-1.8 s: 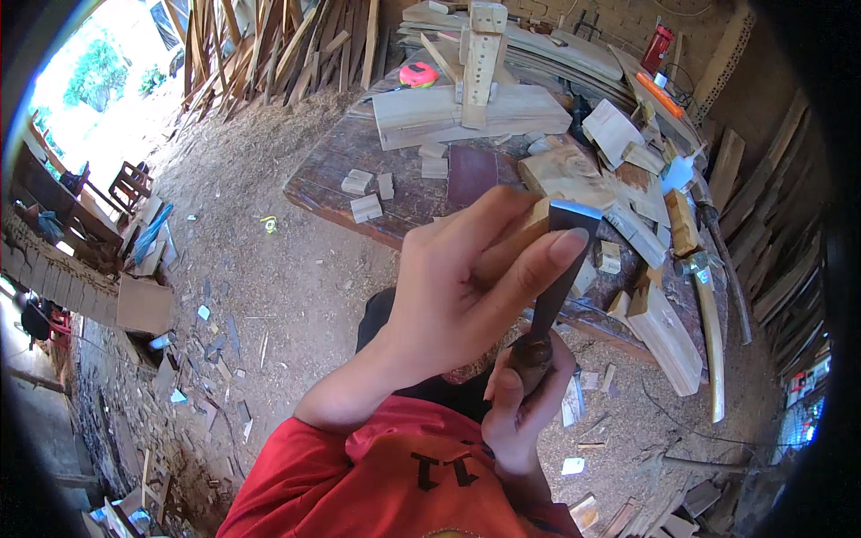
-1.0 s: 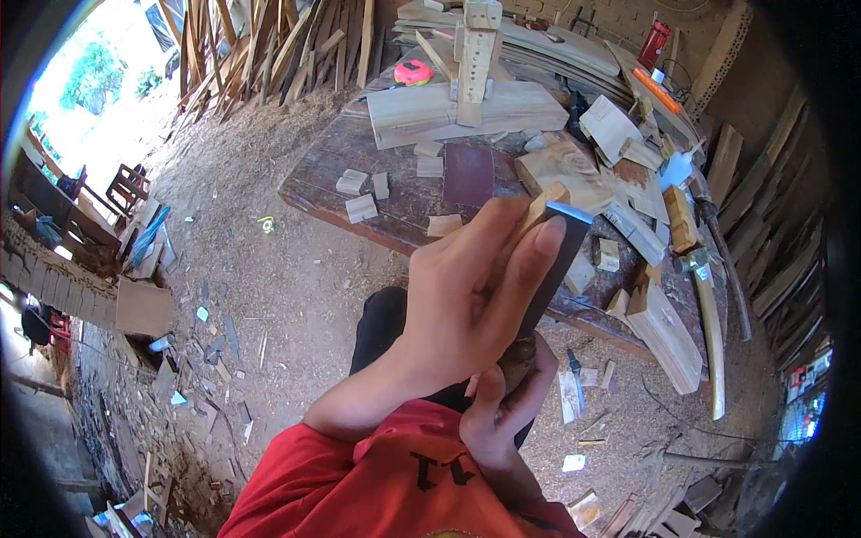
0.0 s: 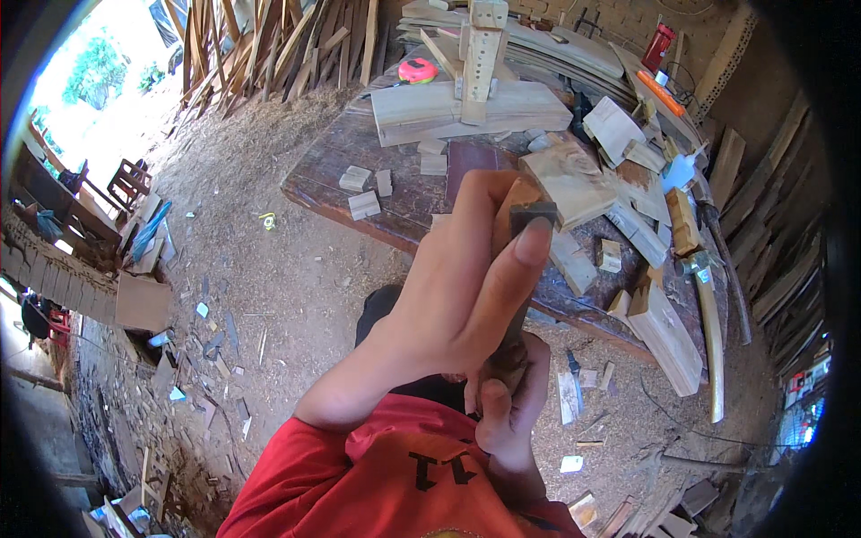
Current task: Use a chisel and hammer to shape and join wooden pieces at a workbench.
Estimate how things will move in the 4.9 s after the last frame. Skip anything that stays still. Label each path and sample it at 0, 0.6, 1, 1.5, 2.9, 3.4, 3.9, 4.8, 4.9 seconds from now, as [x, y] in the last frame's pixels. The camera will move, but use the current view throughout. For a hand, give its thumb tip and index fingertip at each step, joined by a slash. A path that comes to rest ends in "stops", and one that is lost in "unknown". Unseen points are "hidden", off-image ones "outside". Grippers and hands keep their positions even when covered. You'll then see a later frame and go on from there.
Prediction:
wood-handled chisel: [514, 327] [511, 345] [514, 347] [515, 352] [519, 316] [522, 320] [591, 291] [641, 311] [563, 313]
small pointed wood piece: [515, 208] [509, 222] [525, 227] [493, 258] [492, 196] [486, 224] [433, 266] [405, 264] [400, 237]
left hand: [545, 236]/[522, 193] [549, 247]/[528, 214] [541, 264]/[523, 219] [548, 274]/[525, 228] [482, 199]/[498, 188] [514, 247]/[491, 229] [458, 273]/[455, 277] [374, 238]/[427, 260] [359, 222]/[433, 237]
right hand: [476, 382]/[497, 334] [476, 382]/[504, 334] [468, 386]/[499, 342] [473, 393]/[503, 344] [482, 375]/[510, 331] [483, 373]/[518, 336] [556, 351]/[578, 311] [622, 347]/[614, 307] [546, 372]/[554, 322]

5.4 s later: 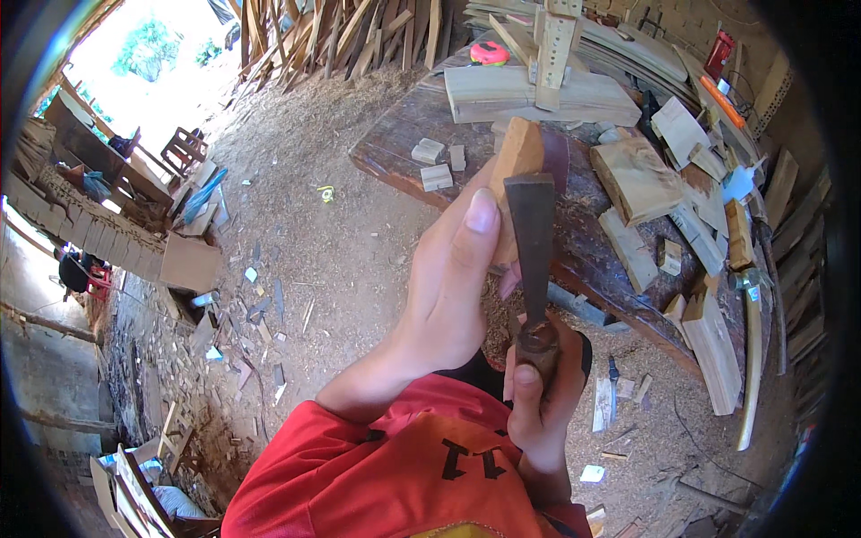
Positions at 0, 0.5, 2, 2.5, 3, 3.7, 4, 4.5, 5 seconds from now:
wood-handled chisel: [535, 304] [567, 311] [523, 309] [521, 318] [522, 327] [530, 328] [528, 322] [592, 292] [588, 223]
small pointed wood piece: [511, 175] [554, 206] [479, 211] [498, 217] [492, 221] [501, 233] [502, 231] [479, 198] [434, 144]
left hand: [471, 188]/[525, 153] [524, 229]/[544, 160] [429, 205]/[497, 183] [503, 243]/[497, 198] [518, 243]/[504, 177] [525, 239]/[517, 201] [521, 239]/[518, 213] [431, 169]/[492, 172] [400, 142]/[463, 129]
right hand: [510, 367]/[532, 319] [545, 372]/[550, 321] [504, 371]/[524, 332] [495, 373]/[520, 333] [497, 384]/[517, 341] [494, 380]/[520, 338] [501, 376]/[526, 338] [576, 344]/[577, 312] [583, 265]/[611, 241]

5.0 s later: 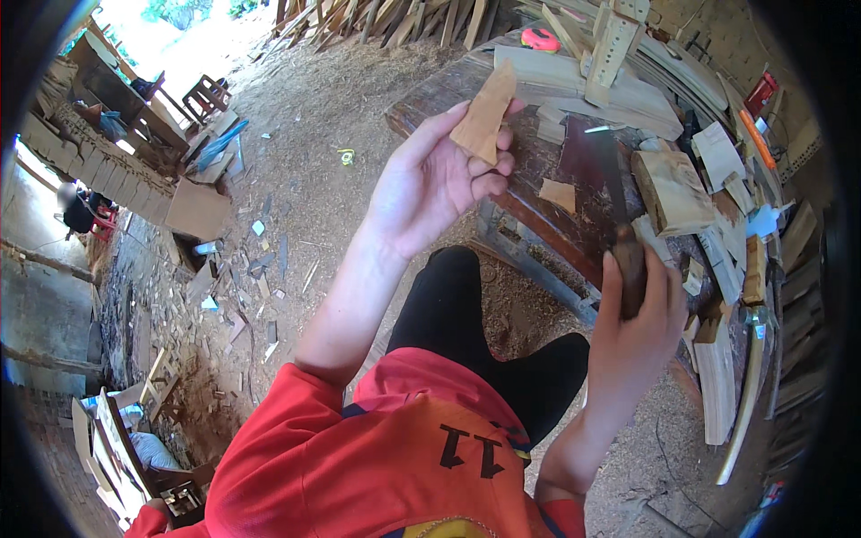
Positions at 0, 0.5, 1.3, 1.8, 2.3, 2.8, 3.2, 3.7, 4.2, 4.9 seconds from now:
wood-handled chisel: [622, 226] [621, 186] [639, 230] stops
small pointed wood piece: [486, 114] [529, 99] [700, 331] [737, 440] [760, 464] hidden hidden [805, 342] [777, 346] [740, 353]
wooden plank assembly with orange fins: [713, 374] [713, 374] [713, 374] [708, 371] [733, 387] [780, 342] [727, 168] [688, 139] [693, 168] [677, 163]
left hand: [452, 105]/[516, 105] [528, 120]/[539, 104] [606, 269]/[621, 226] [592, 261]/[603, 243] [608, 272]/[622, 259] [731, 335]/[754, 281] [755, 220]/[739, 146] [699, 132]/[700, 108] [719, 182]/[710, 121] [707, 236]/[691, 150]
right hand: [613, 266]/[644, 248] [625, 208]/[645, 184] [717, 336]/[719, 322] [710, 427]/[755, 410] [729, 449]/[771, 424] unknown

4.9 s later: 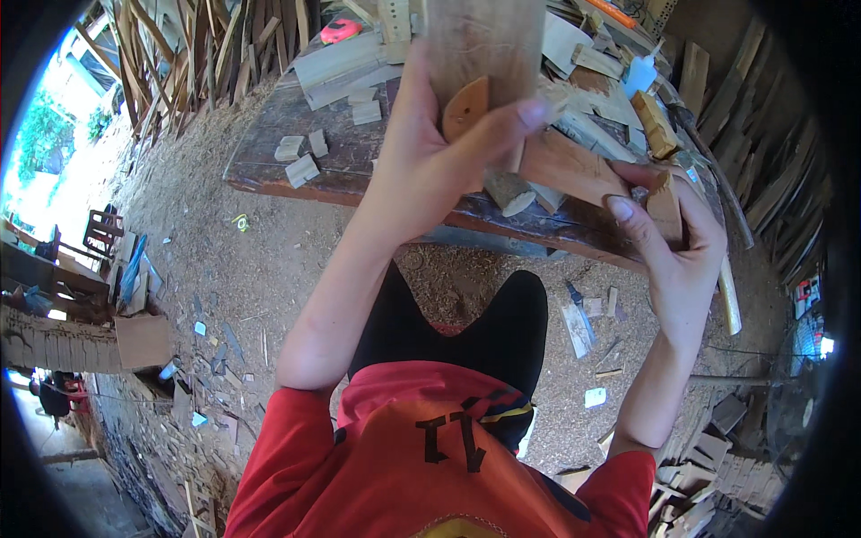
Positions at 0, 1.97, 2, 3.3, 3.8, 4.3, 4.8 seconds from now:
small pointed wood piece: [663, 211] [617, 263] [617, 263] [617, 263] [617, 263] [617, 263] hidden
wooden plank assembly with orange fins: [487, 67] [551, 212] [552, 212] [613, 223] [623, 198] [653, 243] [664, 250]
claw hammer with wooden handle: [724, 276] [724, 276] [724, 276] [724, 276] [713, 231] [755, 246] [725, 256]
left hand: [536, 115]/[485, 44] [500, 252]/[477, 182] [499, 252]/[476, 180] [562, 256]/[557, 186] [558, 223]/[549, 176] [599, 250]/[593, 209] [622, 237]/[616, 190]
right hand: [612, 209]/[623, 170] [601, 241]/[598, 183] [602, 241]/[598, 184] [659, 241]/[656, 197] [697, 222]/[711, 209] [744, 258]/[762, 236] [714, 282]/[735, 243]

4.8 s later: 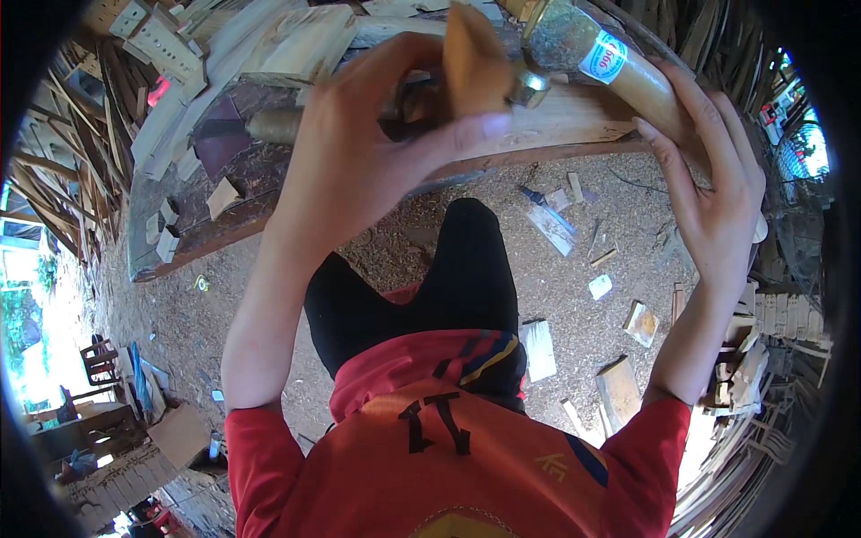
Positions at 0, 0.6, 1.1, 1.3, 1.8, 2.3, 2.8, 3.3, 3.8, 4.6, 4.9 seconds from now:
wooden plank assembly with orange fins: [552, 121] [529, 113] [528, 97] [531, 104] [530, 99] [535, 98] [536, 109] [540, 95] [537, 86] [530, 91] [518, 91]
claw hammer with wooden handle: [646, 91] [653, 94] [703, 78] [650, 93] [713, 81] [710, 80] [629, 93] [655, 72] [650, 70] [661, 93] [661, 93]
left hand: [484, 132]/[452, 79] [482, 124]/[439, 79] [485, 126]/[434, 83] [486, 127]/[433, 87] [483, 125]/[433, 88] [485, 126]/[434, 87] [484, 124]/[436, 86] [484, 123]/[436, 80] [496, 134]/[440, 80] [473, 156]/[430, 88] [450, 165]/[415, 94]
right hand: [656, 134]/[662, 72] [664, 131]/[676, 75] [682, 115]/[704, 61] [662, 124]/[672, 71] [687, 112]/[714, 64] [678, 113]/[700, 62] [651, 131]/[652, 74] [656, 106]/[671, 62] [647, 78]/[661, 68] [601, 53]/[575, 30] [587, 5]/[565, 39]

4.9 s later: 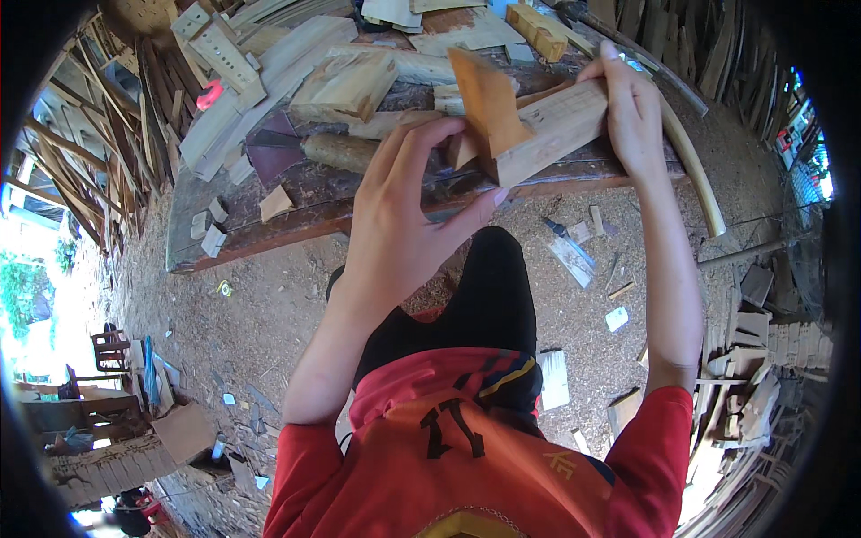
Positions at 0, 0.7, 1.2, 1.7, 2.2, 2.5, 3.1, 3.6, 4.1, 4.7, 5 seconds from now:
wooden plank assembly with orange fins: [545, 130] [533, 68] [497, 76] [474, 80] [469, 79] [477, 78] [455, 89] [601, 74] [630, 62] [622, 68] [646, 66]
left hand: [486, 193]/[461, 130] [483, 165]/[468, 133] [445, 176]/[435, 151] [461, 184]/[441, 163] [491, 177]/[470, 154] [518, 172]/[500, 149] [536, 139]/[520, 121] [528, 232]/[528, 204] [507, 185]/[502, 171] stops

